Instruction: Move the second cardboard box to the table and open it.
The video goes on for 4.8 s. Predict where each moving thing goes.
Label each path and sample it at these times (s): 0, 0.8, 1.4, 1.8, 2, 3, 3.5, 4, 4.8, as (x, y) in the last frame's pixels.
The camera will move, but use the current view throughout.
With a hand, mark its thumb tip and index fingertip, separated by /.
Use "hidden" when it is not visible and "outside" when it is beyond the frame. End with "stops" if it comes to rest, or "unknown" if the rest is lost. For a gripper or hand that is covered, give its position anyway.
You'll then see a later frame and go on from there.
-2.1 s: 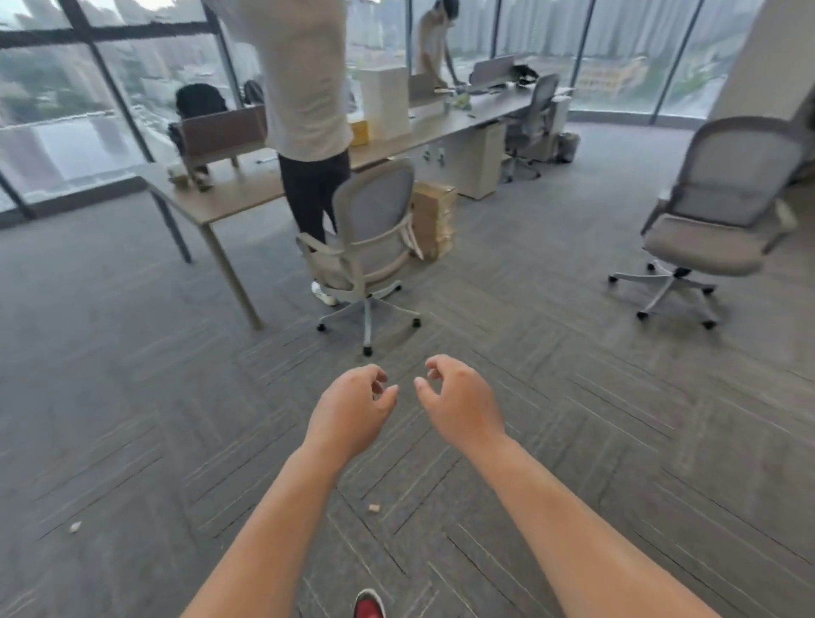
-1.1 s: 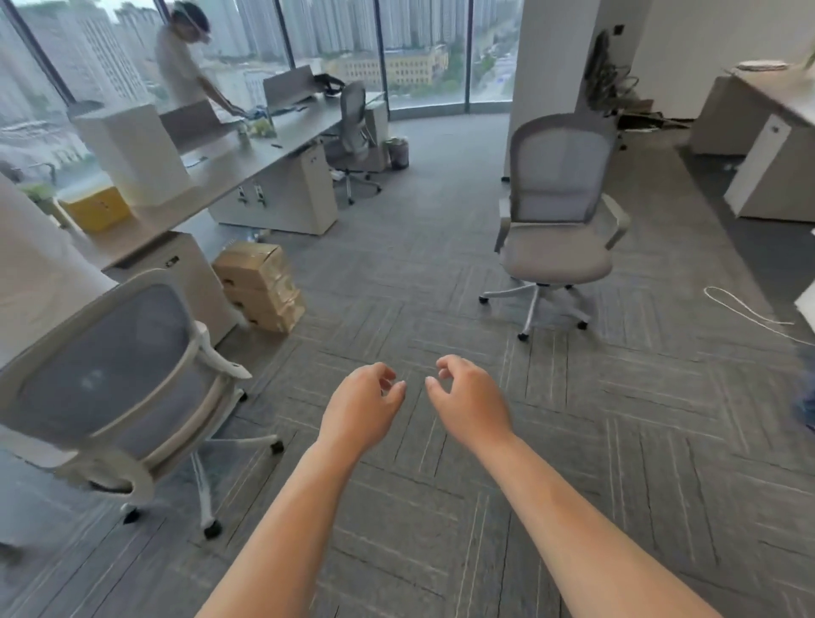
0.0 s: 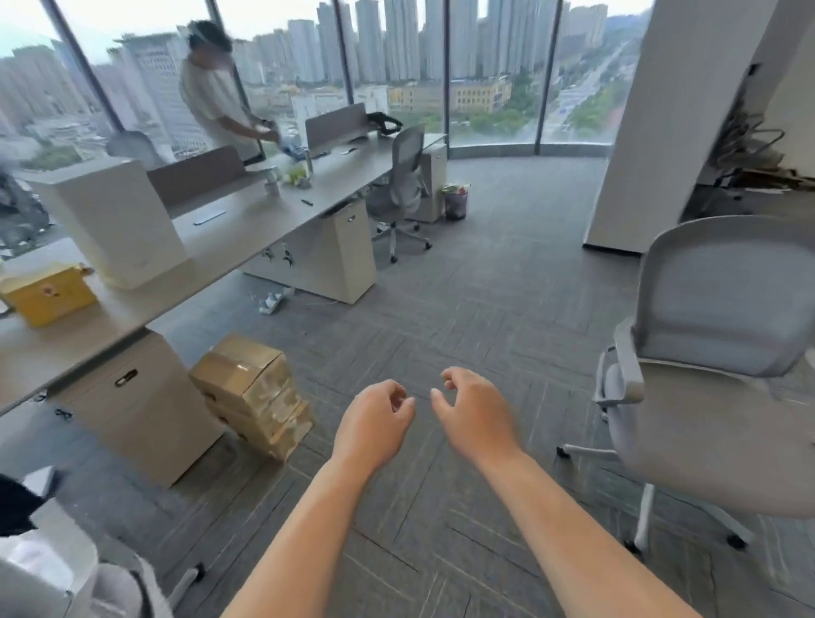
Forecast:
brown cardboard box: (242, 373) (242, 373) (242, 373) (242, 373) (242, 373) (242, 373) (245, 373) (238, 346) (216, 241)
left hand: (413, 394)/(407, 398) (271, 258)/(272, 265) (225, 240)/(223, 247) (216, 246)/(213, 254) (204, 257)/(201, 266) (237, 326)/(235, 341) (246, 359)/(243, 375) (236, 330)/(230, 348) (208, 222)/(187, 231)
right hand: (436, 387)/(443, 376) (292, 249)/(294, 246) (240, 233)/(240, 234) (223, 233)/(218, 236) (208, 245)/(203, 249) (226, 323)/(221, 328) (231, 357)/(207, 355) (219, 325)/(199, 324) (210, 209)/(204, 208)

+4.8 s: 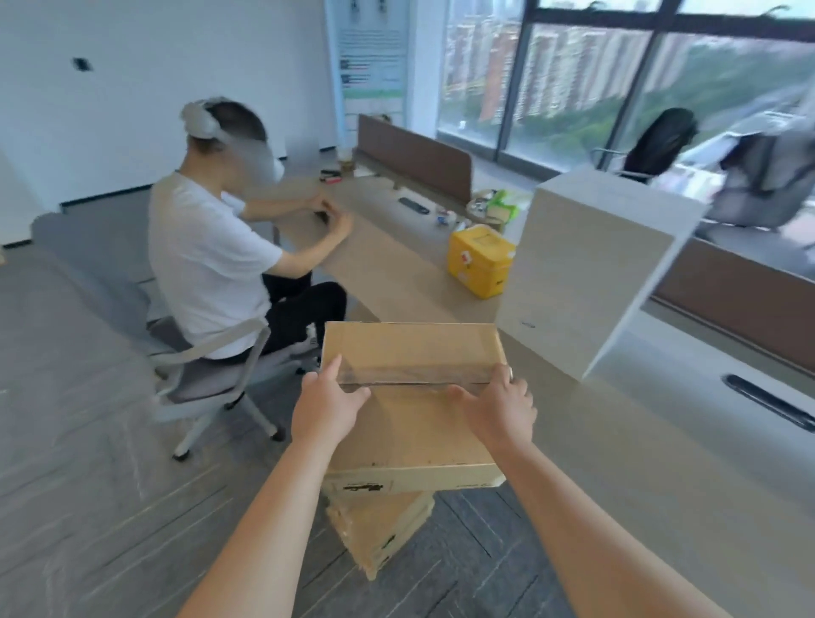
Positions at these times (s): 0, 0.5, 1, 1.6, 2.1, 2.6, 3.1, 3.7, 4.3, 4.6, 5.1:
brown cardboard box: (413, 405) (640, 500) outside (796, 473) (790, 474) outside outside (811, 499) (792, 494) (806, 484) outside
left hand: (367, 381)/(335, 350) (597, 435)/(560, 388) (788, 465)/(737, 417) (769, 415)/(736, 387) (742, 415)/(708, 401) (772, 401)/(731, 395) (750, 439)/(750, 448) (755, 477)/(725, 454) (752, 417)/(722, 397) (772, 391)/(744, 376) outside/(781, 323)
right hand: (454, 381)/(498, 371) (715, 501)/(784, 520) outside outside outside outside outside outside outside outside outside

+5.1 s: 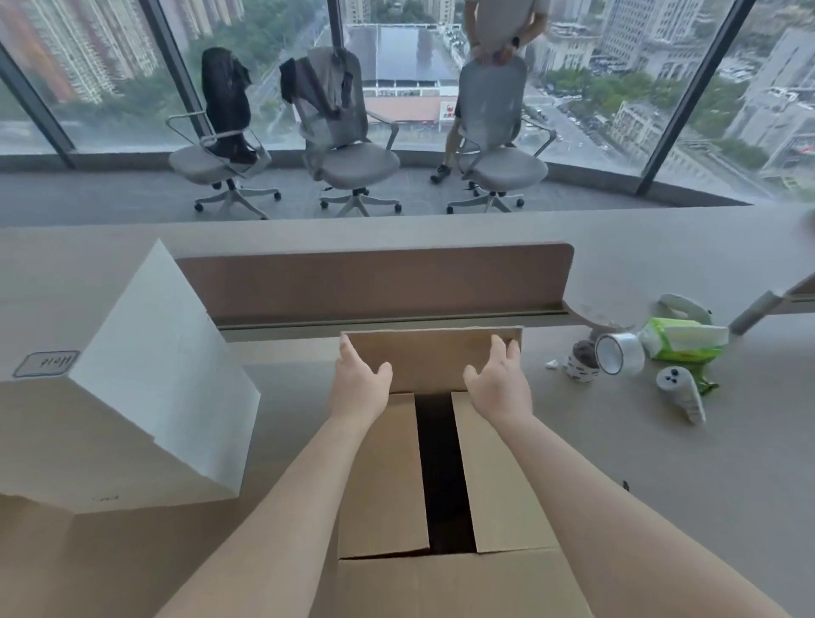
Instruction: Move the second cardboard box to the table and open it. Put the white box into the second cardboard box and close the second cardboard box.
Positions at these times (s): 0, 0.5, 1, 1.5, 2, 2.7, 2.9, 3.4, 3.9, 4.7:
brown cardboard box: (443, 471) (438, 468) (442, 473) (440, 477) (447, 496) (439, 487) (438, 482) (440, 479) (423, 445) (423, 445)
left hand: (382, 360)/(342, 332) (402, 397)/(389, 377) (424, 444)/(423, 414) (421, 487)/(430, 478) (379, 486)/(372, 463) (379, 489)/(354, 466) (387, 485)/(359, 467) (385, 483)/(363, 456) (401, 482)/(383, 453) outside
right hand: (473, 364)/(497, 335) (443, 384)/(453, 382) (466, 420)/(464, 411) (471, 497)/(460, 485) (500, 480)/(514, 446) (509, 485)/(525, 461) (497, 484)/(522, 458) (499, 480)/(525, 456) (474, 479)/(486, 439) (19, 374)/(74, 328)

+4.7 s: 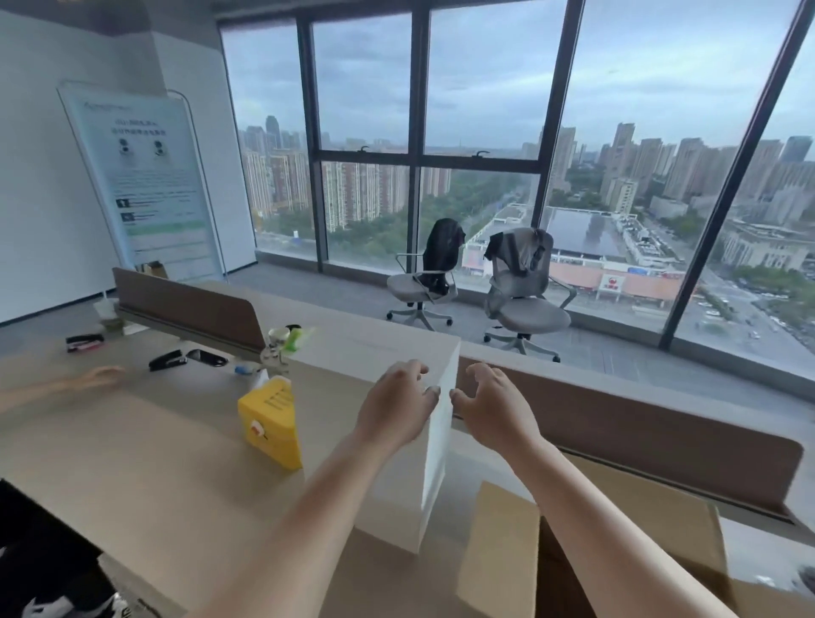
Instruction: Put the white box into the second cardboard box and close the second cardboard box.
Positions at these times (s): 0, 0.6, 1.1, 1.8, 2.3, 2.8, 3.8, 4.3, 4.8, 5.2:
white box: (372, 395) (381, 400) (384, 384) (544, 420) (691, 560) (661, 582) (633, 616) (631, 617) outside outside
left hand: (434, 384)/(423, 367) (350, 354)/(332, 345) (349, 347)/(314, 355) (497, 388)/(458, 373) (660, 540)/(600, 510) (631, 573)/(580, 539) (579, 599)/(555, 591) outside/(568, 600) outside/(573, 603) outside/(570, 592)
right hand: (455, 388)/(468, 375) (392, 363)/(432, 364) (389, 363)/(441, 372) (569, 412)/(641, 416) (773, 584)/outside (742, 609)/(792, 600) outside outside outside outside

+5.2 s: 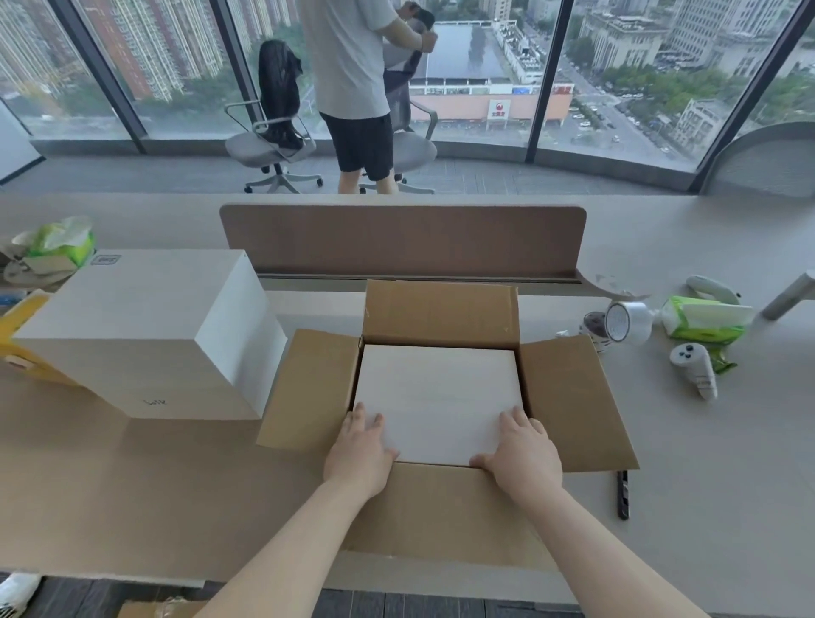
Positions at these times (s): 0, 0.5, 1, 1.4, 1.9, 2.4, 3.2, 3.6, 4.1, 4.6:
white box: (438, 404) (438, 403) (440, 402) (440, 385) stops
left hand: (393, 439)/(377, 404) (391, 437)/(376, 403) (390, 438)/(376, 404) (383, 443)/(374, 446) (365, 457)/(351, 438) (361, 463)/(353, 455) (371, 481)/(358, 447) (350, 485)/(349, 456) (367, 402)/(342, 383) (402, 392)/(383, 376)
right hand: (470, 450)/(498, 421) (470, 449)/(502, 411) (469, 449)/(501, 412) (507, 453)/(518, 436) (517, 475)/(533, 472) (520, 468)/(530, 469) (492, 494)/(511, 484) (517, 505)/(529, 483) (494, 409)/(531, 407) (496, 397)/(507, 392)

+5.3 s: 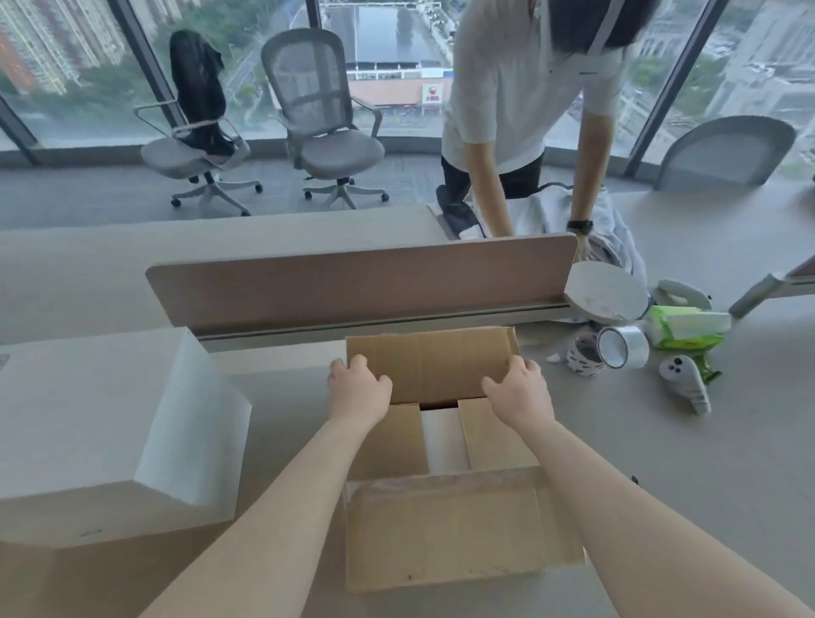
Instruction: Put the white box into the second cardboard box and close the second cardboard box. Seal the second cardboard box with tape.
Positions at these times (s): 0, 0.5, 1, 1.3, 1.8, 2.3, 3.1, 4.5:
brown cardboard box: (446, 465) (449, 463) (462, 496) (452, 492) (446, 489) (434, 457) stops
left hand: (378, 374)/(361, 362) (375, 366)/(337, 331) (376, 456)/(364, 454) (399, 493)/(399, 495) (411, 505)/(396, 480) (517, 461)/(508, 442) (622, 331)/(610, 330) (625, 327)/(613, 322)
right hand: (488, 376)/(508, 365) (499, 368)/(541, 329) (536, 436)/(546, 445) (516, 474)/(517, 474) (501, 495)/(509, 470) (576, 455)/(583, 437) (652, 331)/(650, 333) (639, 322)/(638, 324)

